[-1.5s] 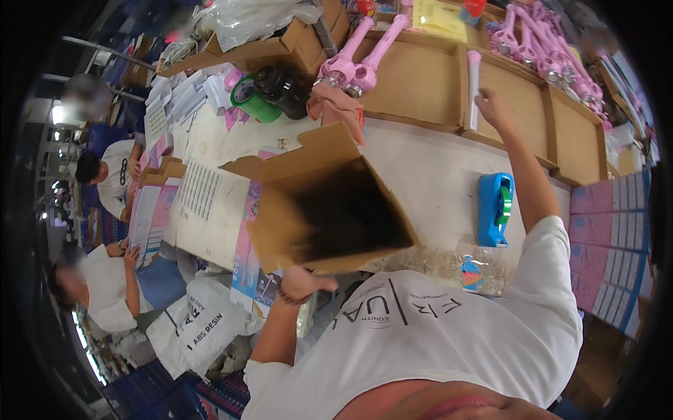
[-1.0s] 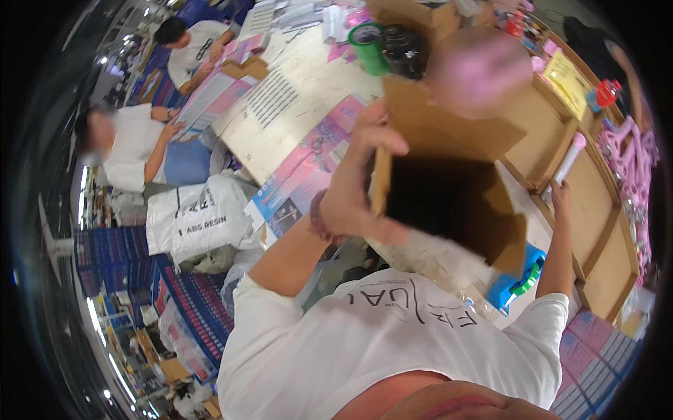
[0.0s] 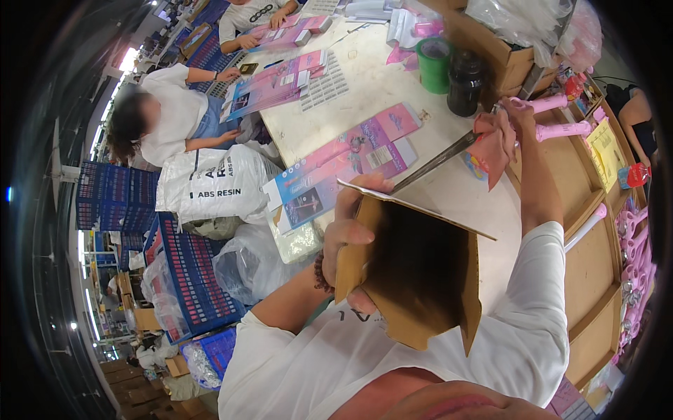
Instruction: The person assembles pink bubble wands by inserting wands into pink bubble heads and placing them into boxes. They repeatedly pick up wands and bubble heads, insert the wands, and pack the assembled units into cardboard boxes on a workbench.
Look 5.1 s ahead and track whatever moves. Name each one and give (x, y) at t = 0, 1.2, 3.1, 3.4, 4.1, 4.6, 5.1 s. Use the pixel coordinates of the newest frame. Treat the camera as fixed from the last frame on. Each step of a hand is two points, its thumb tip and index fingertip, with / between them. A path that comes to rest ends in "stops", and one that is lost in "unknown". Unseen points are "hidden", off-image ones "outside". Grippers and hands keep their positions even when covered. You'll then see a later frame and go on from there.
pink and blue cardboard toy box: (412, 265) (412, 244) (426, 369) (433, 374) (407, 382) (358, 379) (379, 333)
pink bubble wand: (555, 131) (567, 249) hidden hidden hidden (428, 332) (428, 332)
left hand: (366, 316)/(368, 238) (357, 283)/(361, 204) (397, 373)/(432, 325) (397, 359)/(418, 353) (369, 382)/(394, 368) (328, 383)/(335, 368) (349, 340)/(358, 305)
right hand: (504, 98)/(515, 105) (579, 261)/(568, 231) unknown

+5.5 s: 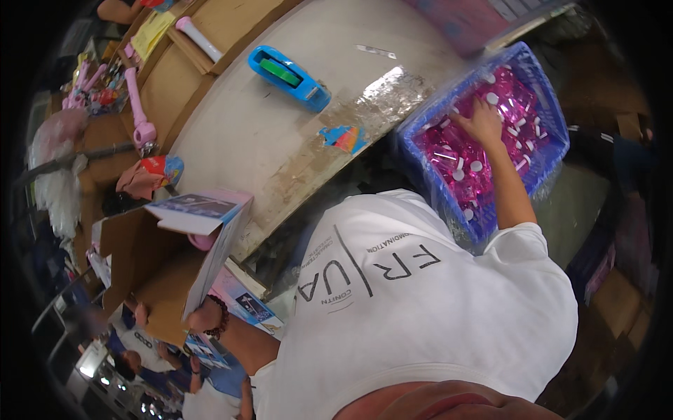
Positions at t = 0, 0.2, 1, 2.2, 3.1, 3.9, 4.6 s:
pink and blue cardboard toy box: (173, 260) (203, 262) (190, 303) (187, 286) (204, 284) (205, 310) (169, 303)
pink bottle with white cap: hidden hidden (224, 149) (206, 289) (206, 289) hidden hidden
pink bottle with white cap: hidden hidden hidden hidden (445, 68) (277, 196) (191, 284)
left hand: (175, 302)/(149, 299) (234, 312)/(165, 302) (240, 320)/(172, 324) (227, 324)/(159, 310) (259, 310)/(178, 308) (281, 339)/(211, 335) (208, 347)/(150, 330)
right hand: (458, 112)/(477, 96) (458, 102)/(464, 96) (193, 180)/(130, 100) (348, 103)/(324, 89) (467, 100)/(459, 48) (259, 309)/(229, 293) (180, 47)/(185, 39)

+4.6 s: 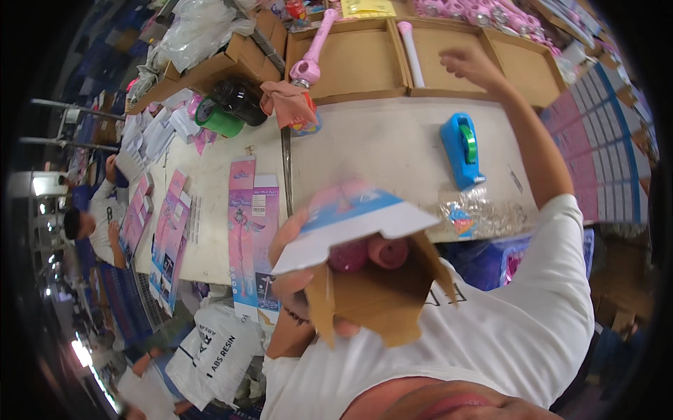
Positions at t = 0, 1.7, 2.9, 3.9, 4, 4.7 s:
pink and blue cardboard toy box: (363, 257) (229, 312) (180, 337) (240, 312) (245, 310) (571, 117)
white tube with pink cap: (412, 55) (481, 177) (357, 194) (304, 174) (304, 174) hidden
left hand: (350, 325)/(297, 266) (319, 295)/(260, 231) (361, 286)/(307, 225) (397, 226)/(304, 198) (400, 225)/(307, 197) (367, 251)/(334, 232)

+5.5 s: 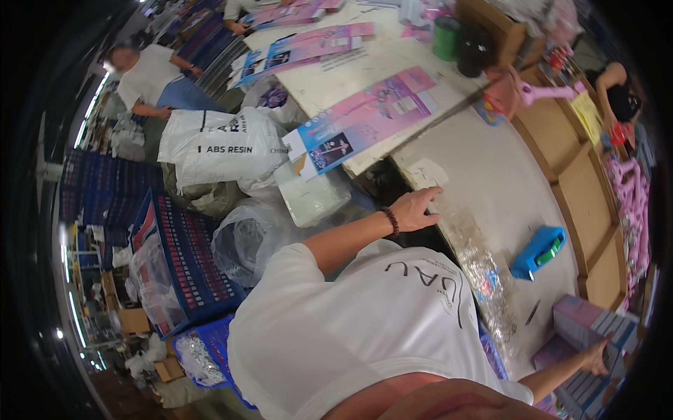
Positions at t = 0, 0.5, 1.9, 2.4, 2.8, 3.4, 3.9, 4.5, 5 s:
pink and blue cardboard toy box: (305, 50) (305, 50) (405, 150) (426, 168) (404, 151) (429, 161) (407, 157) (429, 168) (431, 167)
left hand: (437, 219)/(438, 190) (305, 63)/(295, 59) (382, 103)/(377, 105) (412, 179)/(422, 140) (423, 157)/(422, 155) (424, 159)/(427, 146) (427, 185)/(444, 149) (474, 187)/(487, 149) (460, 154)/(496, 104)
right hand: (610, 337)/(613, 362) (592, 319)/(594, 331) (432, 157)/(427, 160) (468, 189)/(462, 187) (489, 176)/(472, 174) (478, 179)/(487, 176) (472, 187)/(474, 193) (511, 210)/(502, 207) (541, 170)/(509, 138)

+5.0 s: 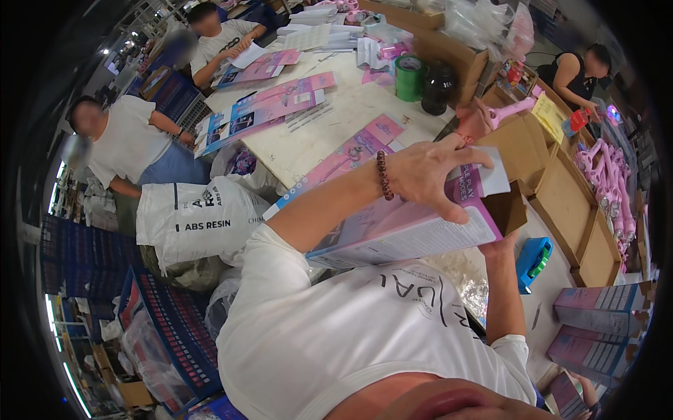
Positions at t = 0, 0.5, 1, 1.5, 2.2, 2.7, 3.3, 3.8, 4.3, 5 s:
pink and blue cardboard toy box: (415, 218) (382, 212) (389, 214) (408, 193) (517, 274) (470, 278) (429, 256) (410, 213) (470, 153) hidden
left hand: (456, 221)/(482, 163) (424, 181)/(440, 133) (421, 188)/(431, 150) (430, 160)/(443, 123) (463, 313)/(493, 215) (442, 299)/(468, 274) (417, 282)/(416, 249) (316, 175)/(305, 141) (435, 211)/(427, 164) unknown
right hand: (525, 205)/(491, 182) (478, 222)/(467, 187) (450, 193)/(452, 170) (452, 180)/(450, 161) (526, 279)/(520, 280) (502, 283)/(497, 283) (438, 272)/(436, 282) (443, 280)/(469, 228) (524, 204)/(522, 188) (482, 111)/(485, 121)

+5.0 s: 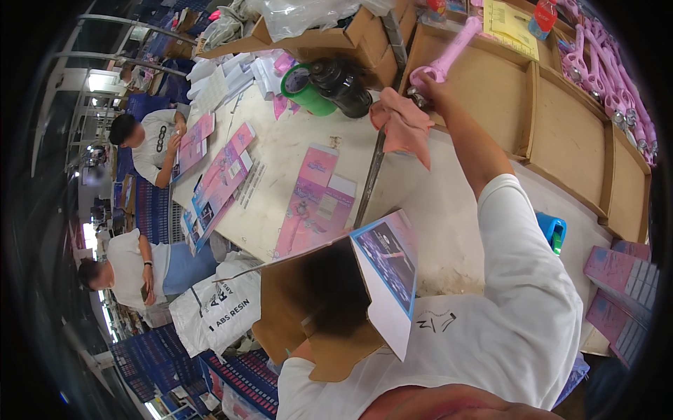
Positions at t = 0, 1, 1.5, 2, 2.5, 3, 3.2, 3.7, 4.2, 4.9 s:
pink bubble wand: (445, 60) (547, 333) (507, 373) (473, 399) (445, 416) (453, 384) (456, 373) (459, 350) stops
pink and blue cardboard toy box: hidden (337, 304) (402, 365) (461, 384) (426, 402) (454, 408) (442, 410) (425, 416) (477, 402) (485, 413)

